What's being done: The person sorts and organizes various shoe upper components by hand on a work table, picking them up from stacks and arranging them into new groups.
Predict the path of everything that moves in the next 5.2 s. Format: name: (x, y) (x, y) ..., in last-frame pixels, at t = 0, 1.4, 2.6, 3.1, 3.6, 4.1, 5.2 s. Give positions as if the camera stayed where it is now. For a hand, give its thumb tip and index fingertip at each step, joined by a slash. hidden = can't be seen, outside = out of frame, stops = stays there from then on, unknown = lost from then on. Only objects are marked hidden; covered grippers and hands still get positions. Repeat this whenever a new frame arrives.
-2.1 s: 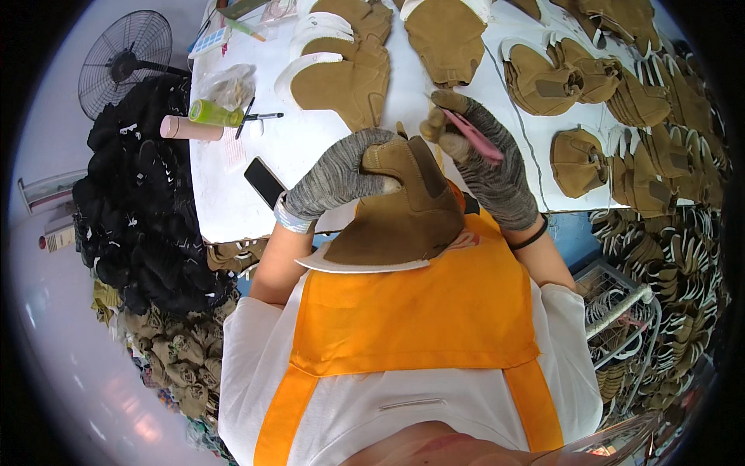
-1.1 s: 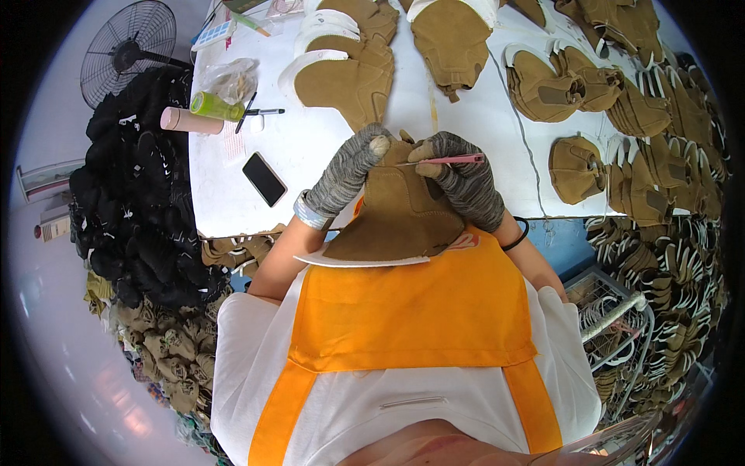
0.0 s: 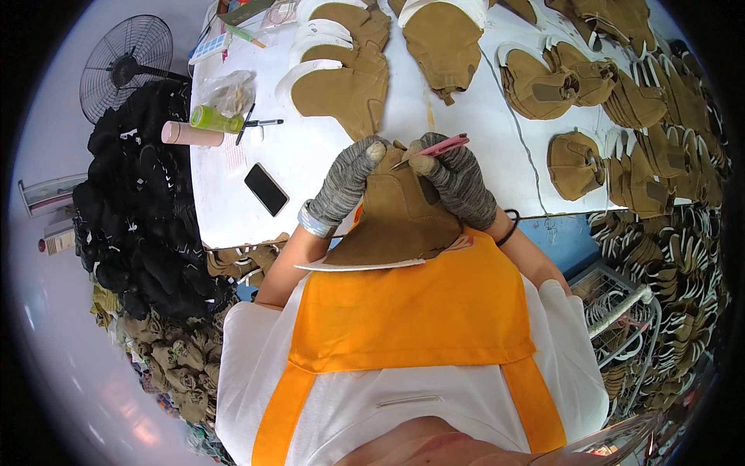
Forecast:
pink thread snips: (435, 149) (435, 133) (436, 130) (447, 124) (438, 132) (452, 133) (479, 151)
left hand: (380, 148)/(391, 148) (378, 146)/(389, 144) (382, 148)/(390, 147) (395, 151)/(393, 141) (384, 136)/(392, 143) (376, 130)/(393, 145) (390, 167)/(396, 140)
right hand: (413, 159)/(412, 156) (414, 146)/(410, 145) (417, 148)/(411, 147) (437, 132)/(423, 142) (418, 145)/(412, 145) (442, 146)/(435, 137) (402, 158)/(402, 140)

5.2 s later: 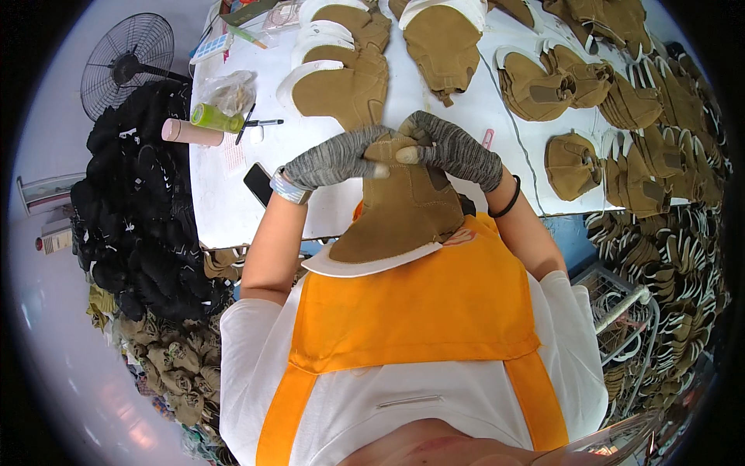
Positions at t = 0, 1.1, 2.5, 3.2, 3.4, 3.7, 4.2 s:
brown shoe upper with white toe edge: (398, 210) (374, 213) (271, 89) (357, 35) (373, 31) (386, 34) (397, 86)
left hand: (391, 164)/(396, 138) (373, 76)/(372, 59) (314, 126)/(297, 98) (362, 146)/(376, 126) (327, 130)/(360, 108) (340, 106)/(367, 95) (351, 135)/(330, 103)
right hand: (402, 155)/(402, 139) (398, 128)/(401, 90) (421, 104)/(417, 92) (401, 95)/(379, 115) (395, 99)/(376, 116) (398, 127)/(386, 128) (477, 154)/(491, 150)

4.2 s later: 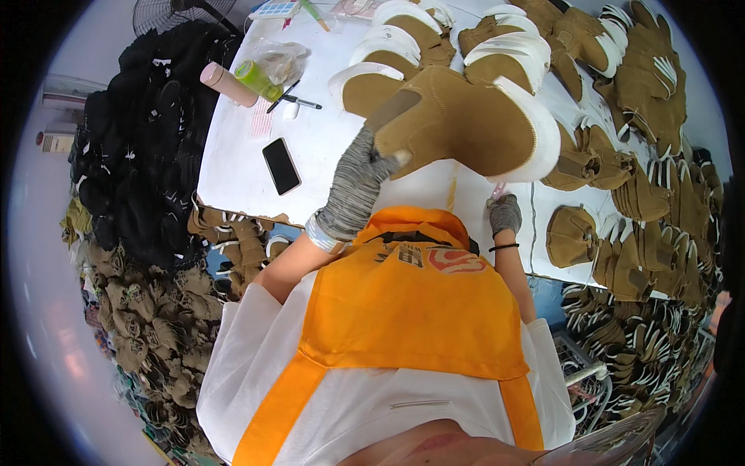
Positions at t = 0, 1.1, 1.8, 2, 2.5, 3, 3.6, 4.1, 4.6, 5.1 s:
brown shoe upper with white toe edge: (460, 122) (421, 174) stops
pink thread snips: (498, 191) (420, 207) (416, 223) (417, 215) (416, 221) (416, 208) (423, 200) (420, 207) stops
left hand: (405, 150)/(391, 112) (387, 233)/(396, 222) (387, 236)/(396, 219) (388, 226)/(399, 219) (385, 241)/(397, 228) (388, 238)/(398, 224) (389, 243)/(399, 228) (389, 242)/(396, 229) (387, 236)/(392, 229) (387, 232)/(396, 228)
right hand: (489, 201)/(502, 201) (393, 218)/(393, 208) (398, 229)/(393, 217) (400, 223)/(398, 209) (399, 229)/(393, 220) (398, 218)/(394, 213) stops

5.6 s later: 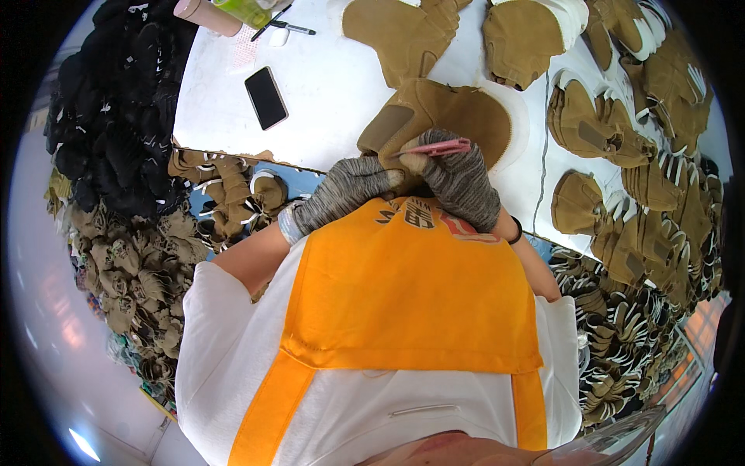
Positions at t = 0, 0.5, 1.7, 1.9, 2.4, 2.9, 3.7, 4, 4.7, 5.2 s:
brown shoe upper with white toe edge: (440, 115) (442, 111) (440, 111) (442, 111) (419, 40) (422, 7) (436, 13) (443, 18) (438, 16) (448, 21)
pink thread snips: (435, 147) (434, 153) (440, 161) (447, 161) (474, 150) (458, 158) (480, 142) (489, 142) (478, 147) (486, 157)
left hand: (393, 179)/(400, 176) (398, 182)/(406, 164) (390, 197)/(410, 184) (392, 194)/(412, 179) (368, 115)/(392, 118) (375, 79)/(420, 93) (390, 86)/(423, 86) (388, 82)/(422, 79) (397, 94)/(428, 89) (399, 94)/(427, 86)
right hand: (414, 155)/(411, 150) (405, 156)/(402, 144) (410, 159)/(411, 151) (413, 159)/(413, 149) (430, 131)/(438, 110) (415, 124)/(429, 108) (433, 118)/(447, 104) (439, 118)/(455, 104) (436, 127)/(449, 110) (441, 131)/(455, 115)

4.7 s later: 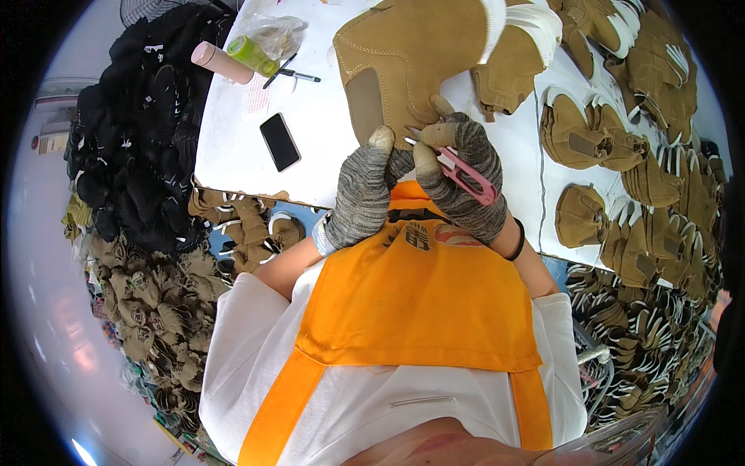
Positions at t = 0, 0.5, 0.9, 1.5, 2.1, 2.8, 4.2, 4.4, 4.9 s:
brown shoe upper with white toe edge: (411, 61) (419, 63) (421, 65) (422, 65) (420, 69) (412, 71) (397, 73) (379, 76) (365, 104)
pink thread snips: (458, 169) (464, 176) (472, 173) (478, 169) (474, 174) (464, 180) (453, 188) (449, 213) (410, 204)
left hand: (384, 132)/(414, 125) (386, 132)/(412, 122) (381, 133)/(412, 131) (381, 133)/(412, 129) (378, 137)/(409, 130) (375, 141)/(407, 133) (336, 146)/(374, 129) (315, 151)/(351, 132) (297, 167)/(326, 151)
right hand: (420, 157)/(429, 140) (423, 159)/(433, 144) (424, 158)/(432, 143) (427, 157)/(435, 144) (423, 158)/(434, 147) (421, 163)/(430, 149) (398, 169)/(391, 140) (399, 194)/(392, 170) (402, 234)/(415, 140)

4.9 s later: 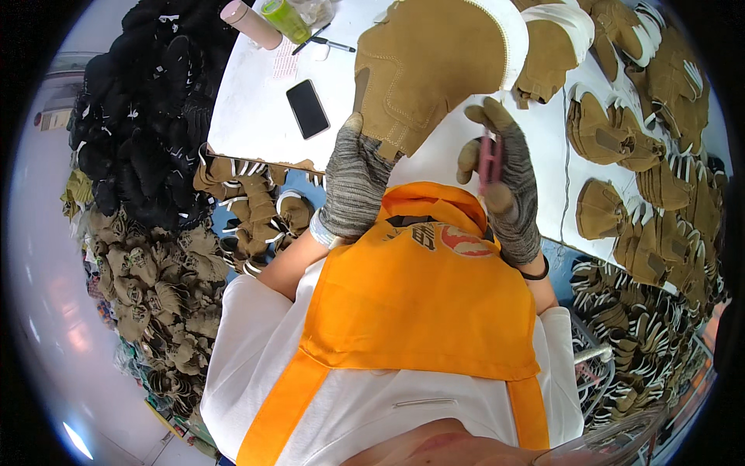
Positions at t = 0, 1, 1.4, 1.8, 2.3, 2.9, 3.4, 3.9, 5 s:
brown shoe upper with white toe edge: (431, 64) (496, 123) (505, 127) (502, 124) (492, 126) (479, 127) (480, 131) (486, 119) (480, 127)
pink thread snips: (489, 161) (444, 157) (460, 161) (467, 144) (579, 138) (579, 139) hidden hidden hidden
left hand: (352, 118)/(381, 108) (450, 175)/(428, 139) (448, 180)/(428, 140) (451, 175)/(423, 137) (398, 161)/(400, 142) (361, 156)/(388, 162) (377, 150)/(399, 149) (391, 157)/(400, 151) (443, 177)/(426, 152)
right hand: (487, 187)/(490, 101) (463, 173)/(452, 136) (473, 180)/(461, 148) (481, 160)/(468, 135) (556, 131)/(559, 106) (548, 140)/(535, 115) (548, 143)/(532, 116) (554, 138)/(536, 115) (535, 142)/(518, 128)

